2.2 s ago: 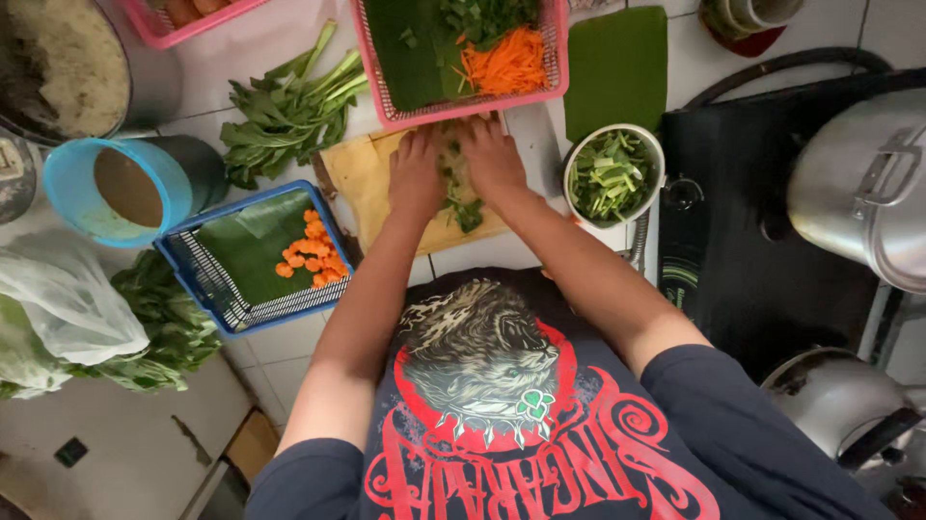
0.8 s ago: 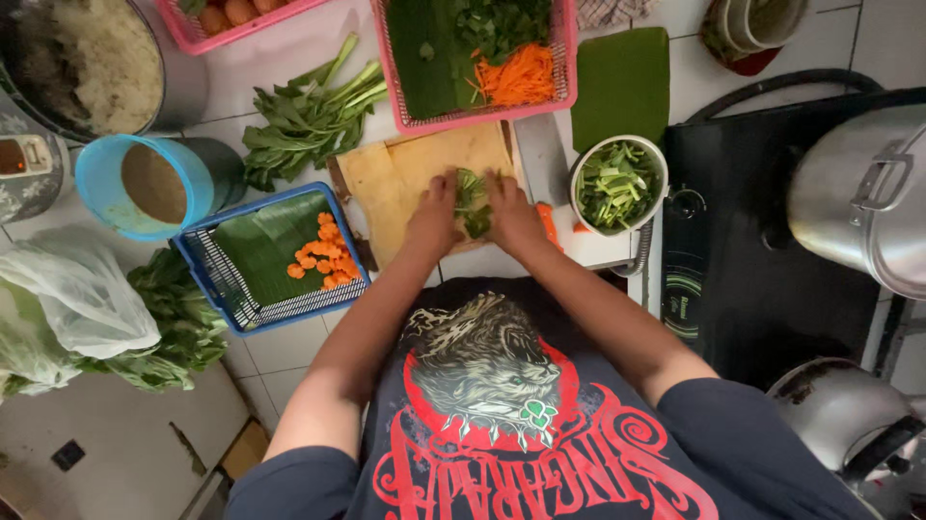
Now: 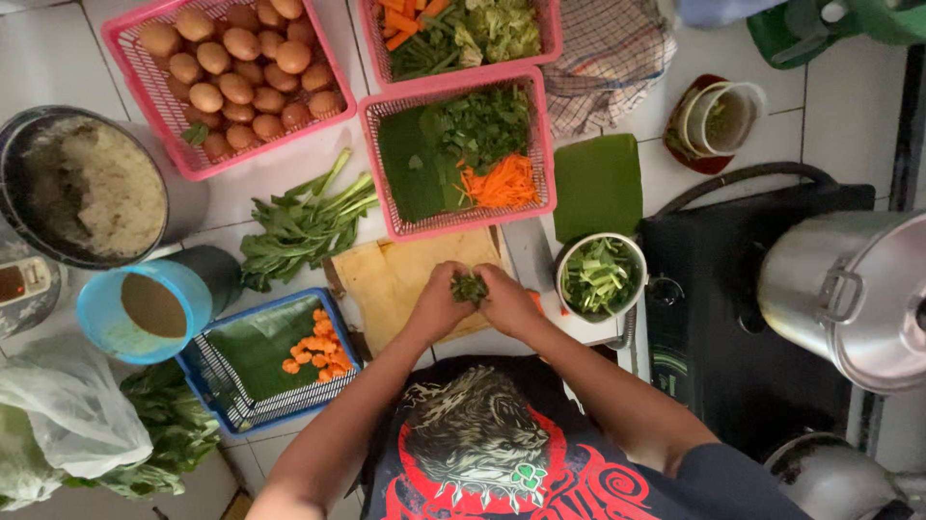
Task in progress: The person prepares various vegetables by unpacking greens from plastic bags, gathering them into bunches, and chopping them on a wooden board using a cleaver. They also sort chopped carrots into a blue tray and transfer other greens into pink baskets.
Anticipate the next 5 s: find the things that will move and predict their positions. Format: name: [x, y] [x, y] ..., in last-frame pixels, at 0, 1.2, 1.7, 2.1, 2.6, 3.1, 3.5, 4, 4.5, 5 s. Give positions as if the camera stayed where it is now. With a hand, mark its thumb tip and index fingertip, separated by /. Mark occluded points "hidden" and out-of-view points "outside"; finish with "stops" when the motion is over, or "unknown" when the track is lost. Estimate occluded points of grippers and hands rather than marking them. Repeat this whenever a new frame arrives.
handful of chopped greens: [467, 287] [447, 279] [440, 285] [483, 127] [508, 101] [503, 101] hidden hidden hidden hidden
bunch of leafy greens: [305, 225] [305, 225] [305, 225] [305, 225] [305, 225] [305, 225] [305, 225] [305, 225] [305, 225] [310, 176]
cleaver with orange handle: [528, 266] [528, 266] [528, 266] [528, 266] [528, 266] [528, 266] [528, 266] [528, 266] [487, 233] [523, 324]
left hand: [474, 300]/[462, 270] [416, 298]/[411, 276] [439, 286]/[442, 273] [467, 173]/[459, 143] [440, 221]/[429, 192] [440, 227]/[428, 203] [433, 243]/[421, 212] [322, 388]/[319, 381] [303, 267]/[293, 250] [350, 181]/[315, 132]
right hand: [480, 296]/[474, 277] [440, 290]/[452, 258] [448, 288]/[448, 278] [502, 149]/[501, 138] [462, 136]/[451, 128] [458, 142]/[453, 135] [478, 149]/[472, 133] [482, 347]/[483, 338] [489, 292]/[495, 268] [512, 360]/[530, 348]

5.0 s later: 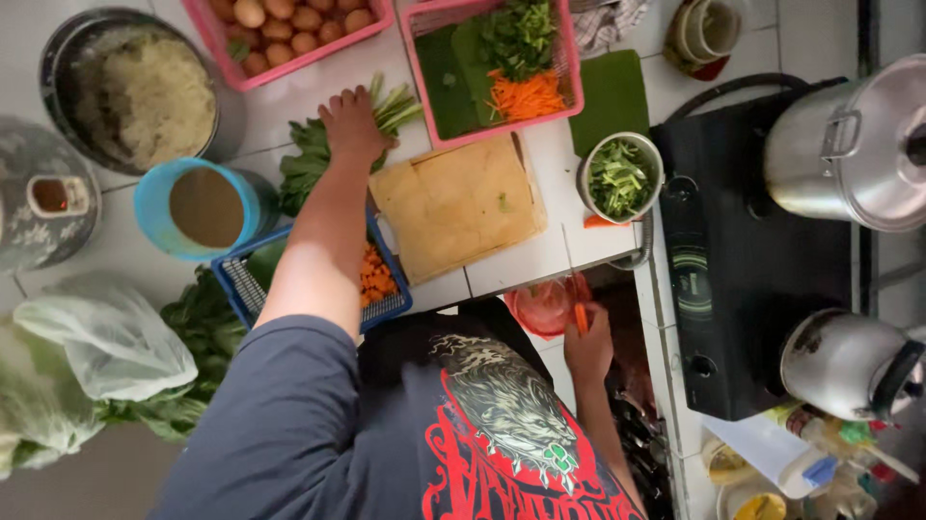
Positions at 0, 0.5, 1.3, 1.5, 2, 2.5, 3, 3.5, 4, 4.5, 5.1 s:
bunch of leafy greens: [344, 142] [349, 135] [424, 227] [427, 230] [407, 232] [402, 231] [414, 207] [414, 207] [410, 208] stops
cleaver with orange handle: [574, 282] [565, 273] [544, 256] [536, 245] [482, 228] [553, 274] [591, 367] [588, 399] [575, 314] [476, 234] [470, 207]
pale green stem ends: hidden hidden hidden hidden [500, 218] [495, 225] [499, 211] [568, 303] [544, 303] [524, 304] [524, 304]
left hand: [393, 142]/[357, 90] [368, 128]/[351, 99] [476, 253]/[465, 206] [478, 256]/[468, 215] [462, 241]/[465, 228] [481, 245]/[488, 206] [507, 219]/[530, 206] [588, 318]/[610, 282] [461, 233]/[462, 202] [442, 230]/[444, 205] [445, 220]/[448, 207]
right hand: [570, 316]/[586, 304] [566, 321]/[579, 306] [551, 299]/[557, 289] [546, 289]/[550, 280] [502, 270]/[508, 271] [557, 309]/[563, 303] [584, 395]/[586, 399] [576, 422]/[575, 422] [574, 346]/[579, 338] [484, 270]/[489, 266] [478, 243]/[485, 245]

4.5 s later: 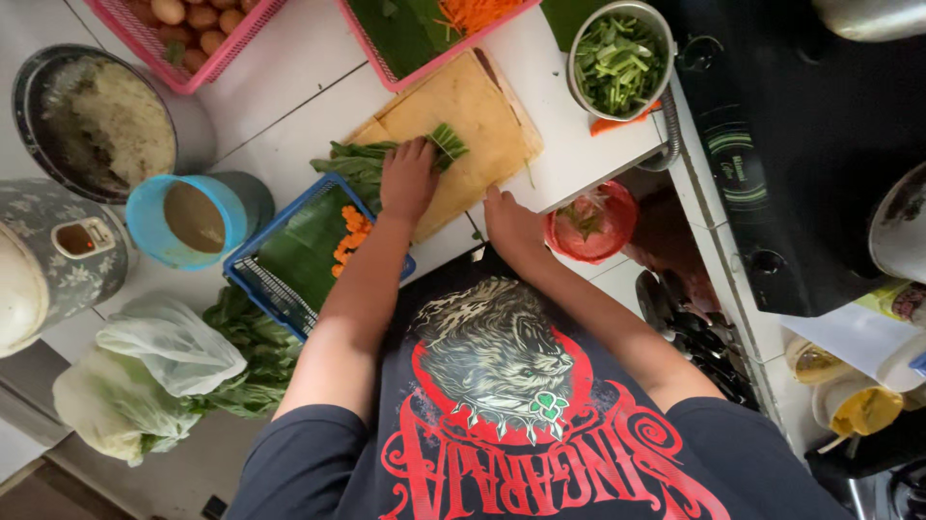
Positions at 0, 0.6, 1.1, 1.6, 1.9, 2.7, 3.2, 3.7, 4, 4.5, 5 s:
bunch of leafy greens: [391, 163] [394, 157] [396, 152] [394, 153] [400, 152] [398, 140] [414, 133] [428, 131] [416, 130] stops
cleaver with orange handle: [472, 166] [455, 133] [446, 151] [443, 126] [435, 163] [451, 140] [446, 139] [429, 136] [434, 119] [412, 144] [427, 124]
left hand: [437, 172]/[430, 145] [437, 160]/[435, 145] [430, 171]/[419, 138] [426, 172]/[418, 145] [424, 172]/[412, 155] [412, 170]/[404, 140] [431, 160]/[417, 127] [422, 163]/[417, 149] [414, 173]/[408, 153] [408, 168]/[407, 154] [406, 177]/[403, 155]
right hand: [486, 205]/[493, 198] [475, 176]/[486, 174] [473, 191]/[482, 187] [467, 173]/[477, 164] [465, 199]/[473, 196] [474, 183]/[486, 181] [469, 185]/[484, 186] [457, 174]/[464, 170] [458, 167]/[469, 161] [446, 186]/[455, 184] [453, 167]/[465, 165]

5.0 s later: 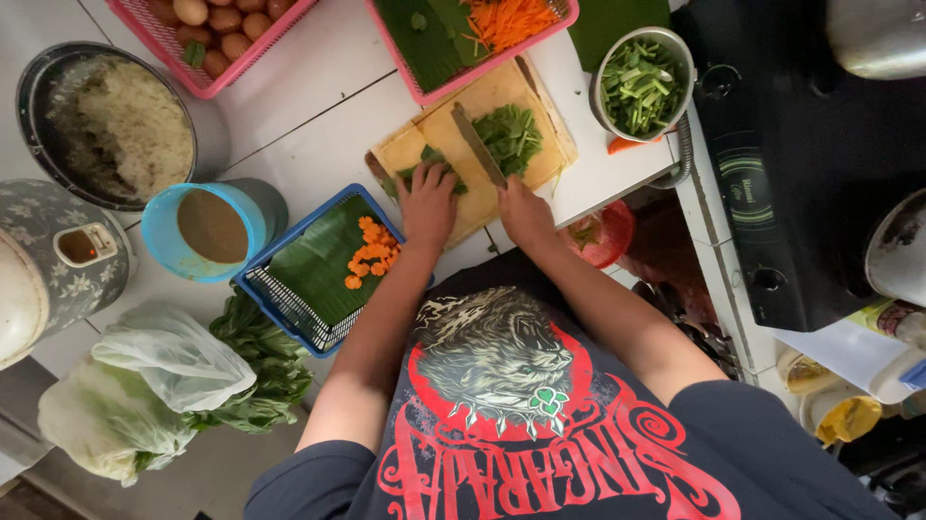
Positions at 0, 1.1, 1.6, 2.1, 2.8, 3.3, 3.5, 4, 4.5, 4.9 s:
bunch of leafy greens: [470, 156] [486, 157] [496, 153] [505, 154] [508, 164] [490, 170] [496, 184] outside outside outside
cleaver with orange handle: [482, 149] [461, 173] [474, 192] [480, 166] [573, 131] stops
left hand: [452, 198]/[451, 177] [449, 199]/[449, 183] [448, 201]/[435, 182] [446, 198]/[438, 190] [489, 215]/[460, 137] [506, 204]/[486, 148] [509, 204]/[494, 159] outside outside outside
right hand: [499, 191]/[509, 188] [490, 201]/[497, 198] [495, 225]/[507, 221] [513, 213]/[521, 206] [554, 198]/[571, 141] [515, 191]/[501, 146] [513, 192]/[500, 155] outside outside outside

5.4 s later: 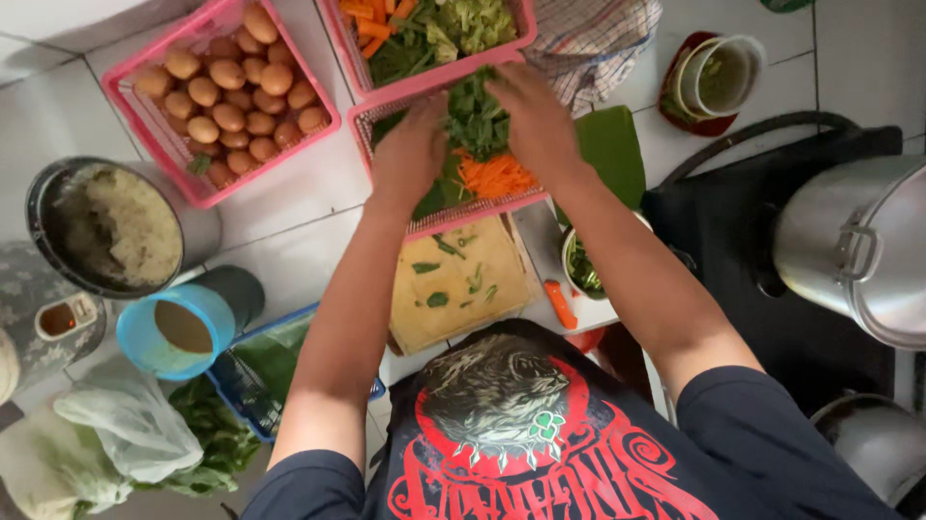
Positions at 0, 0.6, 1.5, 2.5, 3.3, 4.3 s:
bunch of leafy greens: [475, 116] [490, 126] stops
left hand: [442, 138]/[442, 95] [438, 296]/[432, 264] [468, 305]/[455, 262] [499, 308]/[490, 285] [473, 236]/[471, 210] [473, 328]/[470, 309]
right hand: [518, 117]/[489, 89] [478, 288]/[463, 257] [504, 303]/[496, 276] [506, 304]/[499, 281] [545, 235]/[543, 219] [499, 327]/[491, 311]

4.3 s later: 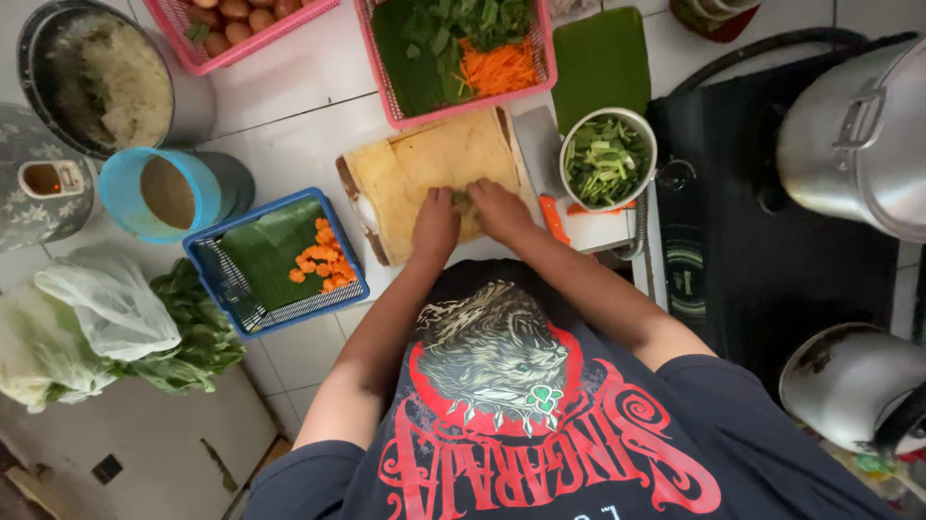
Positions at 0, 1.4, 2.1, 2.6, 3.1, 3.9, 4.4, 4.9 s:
blue plastic tray lined with banana leaf: [276, 261] [276, 261] [276, 261] [214, 292] [191, 279] [191, 279] [181, 274] [211, 233]
pile of carrot slices: [323, 260] [323, 260] [323, 260] [286, 273] [286, 268] [258, 271] [262, 267] [292, 218]
left hand: [453, 214]/[450, 194] outside [401, 272]/[403, 270] [266, 295]/[245, 277] [276, 270]/[270, 249] [267, 269]/[265, 249] [248, 266]/[249, 245] [138, 252]/[137, 240]
right hand: [479, 210]/[470, 194] outside [485, 246]/[485, 238] [308, 261]/[306, 246] [292, 249]/[269, 234] [253, 256]/[246, 249] [294, 266]/[304, 256] [326, 215]/[332, 204]

